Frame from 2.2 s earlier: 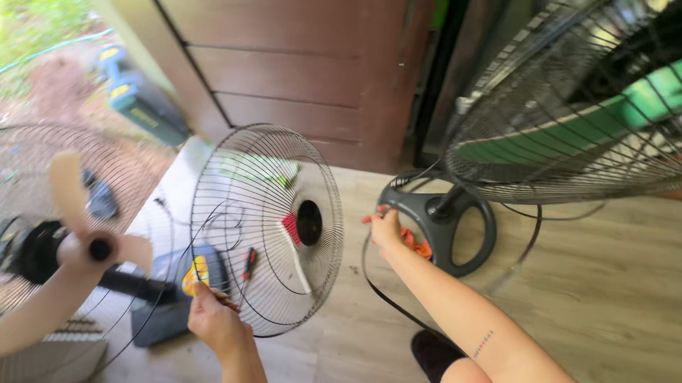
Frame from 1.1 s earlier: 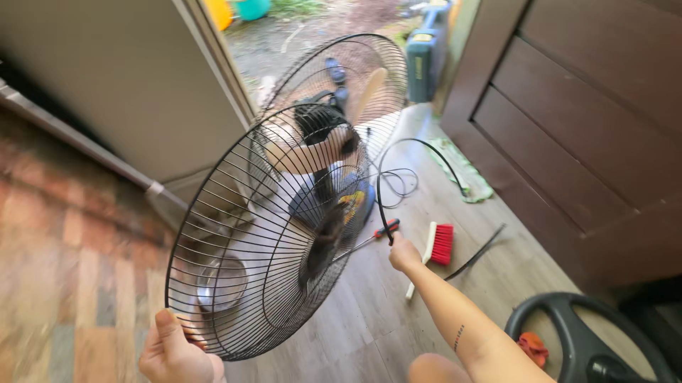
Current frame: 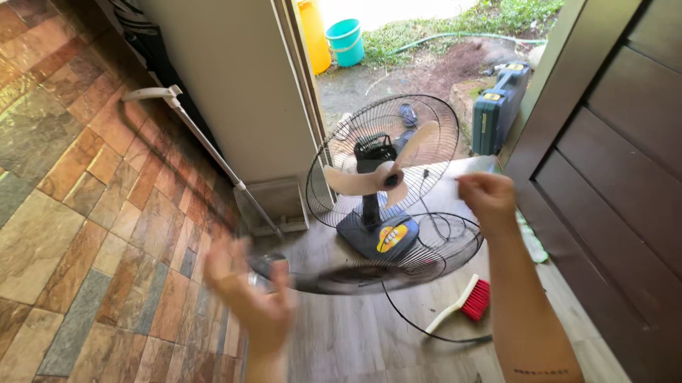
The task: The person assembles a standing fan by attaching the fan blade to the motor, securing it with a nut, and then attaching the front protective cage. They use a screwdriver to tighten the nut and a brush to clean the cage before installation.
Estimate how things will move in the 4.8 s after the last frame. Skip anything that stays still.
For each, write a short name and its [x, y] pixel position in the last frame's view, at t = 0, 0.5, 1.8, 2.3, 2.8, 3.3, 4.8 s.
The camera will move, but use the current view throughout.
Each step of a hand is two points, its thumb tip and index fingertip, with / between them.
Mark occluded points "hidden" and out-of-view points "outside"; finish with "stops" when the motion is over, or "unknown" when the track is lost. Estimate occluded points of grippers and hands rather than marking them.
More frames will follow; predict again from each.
black wire front fan cage: [362, 261] [390, 214] [390, 171] [412, 182] [415, 188] [413, 230] [461, 232]
thin black cage rim band: [410, 322] [410, 322] [410, 322] [410, 322] [403, 323] [415, 334] [598, 88]
left hand: [280, 271]/[238, 256] [303, 220]/[312, 240] [307, 204]/[306, 204] [339, 187]/[336, 198] [362, 188]/[355, 201] [357, 226]/[344, 231] [369, 162]/[369, 173]
right hand: [460, 179]/[455, 183] [498, 145]/[512, 130] [479, 129]/[474, 128] [467, 208]/[465, 210] [469, 309]/[478, 322] [464, 303]/[477, 316] [639, 122]/[632, 119]

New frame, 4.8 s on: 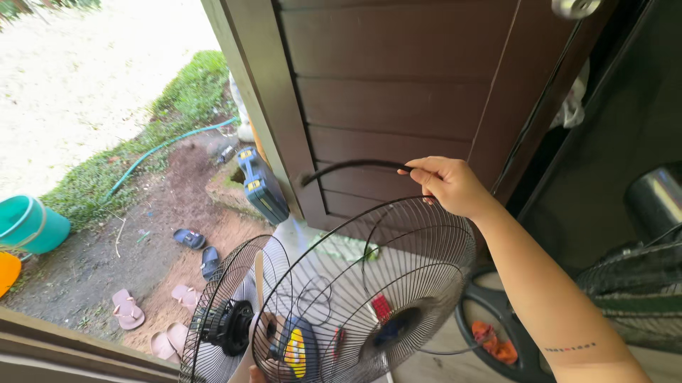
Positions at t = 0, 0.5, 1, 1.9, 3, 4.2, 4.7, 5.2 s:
black wire front fan cage: [368, 298] [383, 272] [388, 243] [377, 206] [345, 246] [345, 280] [321, 283] [274, 281]
thin black cage rim band: [362, 163] hidden [314, 191] [4, 217] [246, 145] [318, 235] [255, 240] [175, 287]
left hand: [244, 337]/[254, 345] [259, 329]/[275, 329] [266, 309]/[276, 301] [271, 275]/[278, 268] [231, 296]/[241, 287] [225, 304]/[233, 309] [203, 312]/[211, 318] [152, 374]/[160, 374]
right hand: [412, 174]/[403, 172] [394, 166]/[384, 162] [392, 147]/[395, 154] [377, 98]/[381, 113] [383, 149]/[382, 161] [403, 195]/[394, 194] [367, 190]/[361, 187] [345, 200]/[340, 200]

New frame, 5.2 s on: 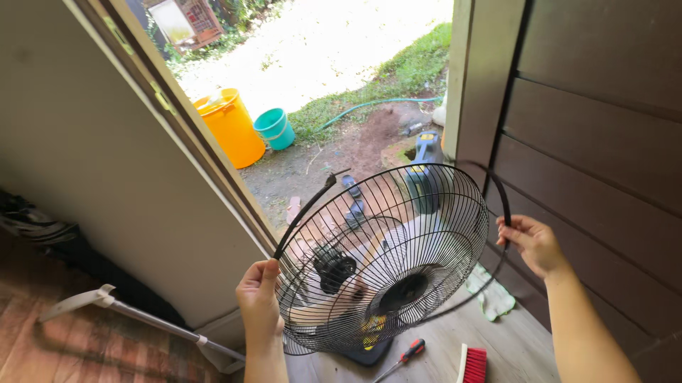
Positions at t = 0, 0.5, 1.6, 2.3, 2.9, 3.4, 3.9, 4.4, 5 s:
black wire front fan cage: [384, 261] [377, 256] [389, 263] [373, 311] outside outside outside outside outside
thin black cage rim band: [302, 213] [277, 211] [472, 155] [437, 190] [293, 341] [303, 366] [312, 372] [323, 377] [357, 371]
left hand: [271, 263]/[276, 266] [256, 265]/[263, 270] [257, 275]/[266, 286] [240, 310]/[248, 317] outside outside outside outside outside/[320, 377]
right hand: [505, 231]/[499, 227] [506, 229]/[502, 243] [519, 217]/[502, 214] [530, 270]/[509, 263] [466, 344]/[462, 341] [433, 349]/[429, 348] [406, 359]/[406, 358] [403, 366]/[402, 362] [398, 369]/[397, 363]

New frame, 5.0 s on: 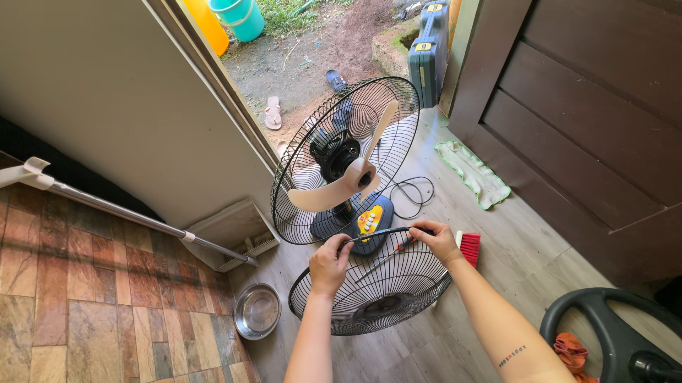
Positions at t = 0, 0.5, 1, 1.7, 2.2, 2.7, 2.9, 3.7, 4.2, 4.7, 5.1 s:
thin black cage rim band: [378, 233] [377, 238] [376, 234] [363, 233] [355, 243] [357, 240] [358, 240] [356, 243] stops
right hand: [412, 231]/[411, 227] [409, 238]/[408, 235] [405, 234]/[402, 230] [379, 234]/[371, 227] [363, 244]/[363, 237] stops

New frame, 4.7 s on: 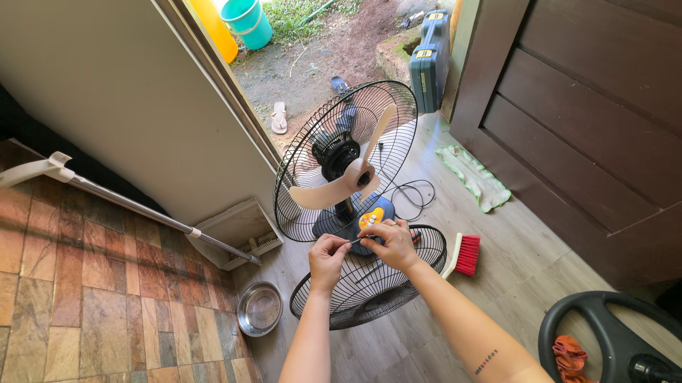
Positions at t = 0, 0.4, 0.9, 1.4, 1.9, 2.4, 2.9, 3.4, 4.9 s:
thin black cage rim band: [355, 240] [353, 242] [351, 245] [350, 246] [349, 246] [347, 248] stops
left hand: [348, 246]/[347, 246] [348, 246]/[347, 245] [345, 249]/[344, 247] [345, 248]/[344, 246] [345, 250]/[343, 247] [342, 250]/[341, 248] [342, 254]/[341, 249] stops

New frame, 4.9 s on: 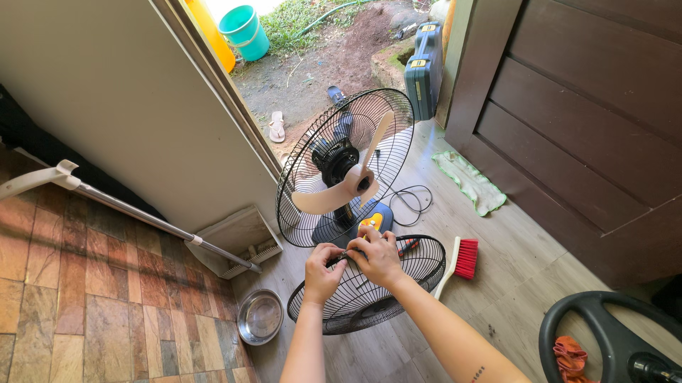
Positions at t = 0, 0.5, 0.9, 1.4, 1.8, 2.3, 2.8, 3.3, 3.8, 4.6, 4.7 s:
black wire front fan cage: [367, 288] [368, 286] [370, 291] [368, 289] [366, 217] [376, 184] [368, 180] [357, 187] [352, 188] [366, 203] [369, 204]
thin black cage rim band: [344, 255] [336, 255] [325, 269] [321, 266] [261, 170] [287, 104] [282, 138] [281, 186] [273, 181] [282, 159] [284, 162]
fan with beige blades and blue base: [346, 183] [346, 183] [346, 183] [346, 183] [346, 183] [346, 183] [346, 183] [346, 183] [345, 184] [366, 200] [367, 201]
left hand: [344, 261]/[341, 253] [334, 268]/[325, 250] [313, 286]/[305, 288] [306, 283]/[301, 298] [240, 218]/[244, 239] [269, 245]/[282, 237] [291, 261]/[293, 256] [295, 267]/[294, 254] [285, 254]/[286, 242] [271, 243]/[283, 235] [272, 246]/[283, 234]
right hand: [350, 254]/[352, 248] [350, 254]/[353, 242] [349, 256]/[350, 250] [442, 213]/[446, 195] [489, 172]/[475, 186] [503, 144]/[492, 156] [463, 116]/[455, 122] [428, 106]/[420, 110] [427, 113]/[421, 120] [480, 161]/[472, 173] [481, 162]/[472, 172]

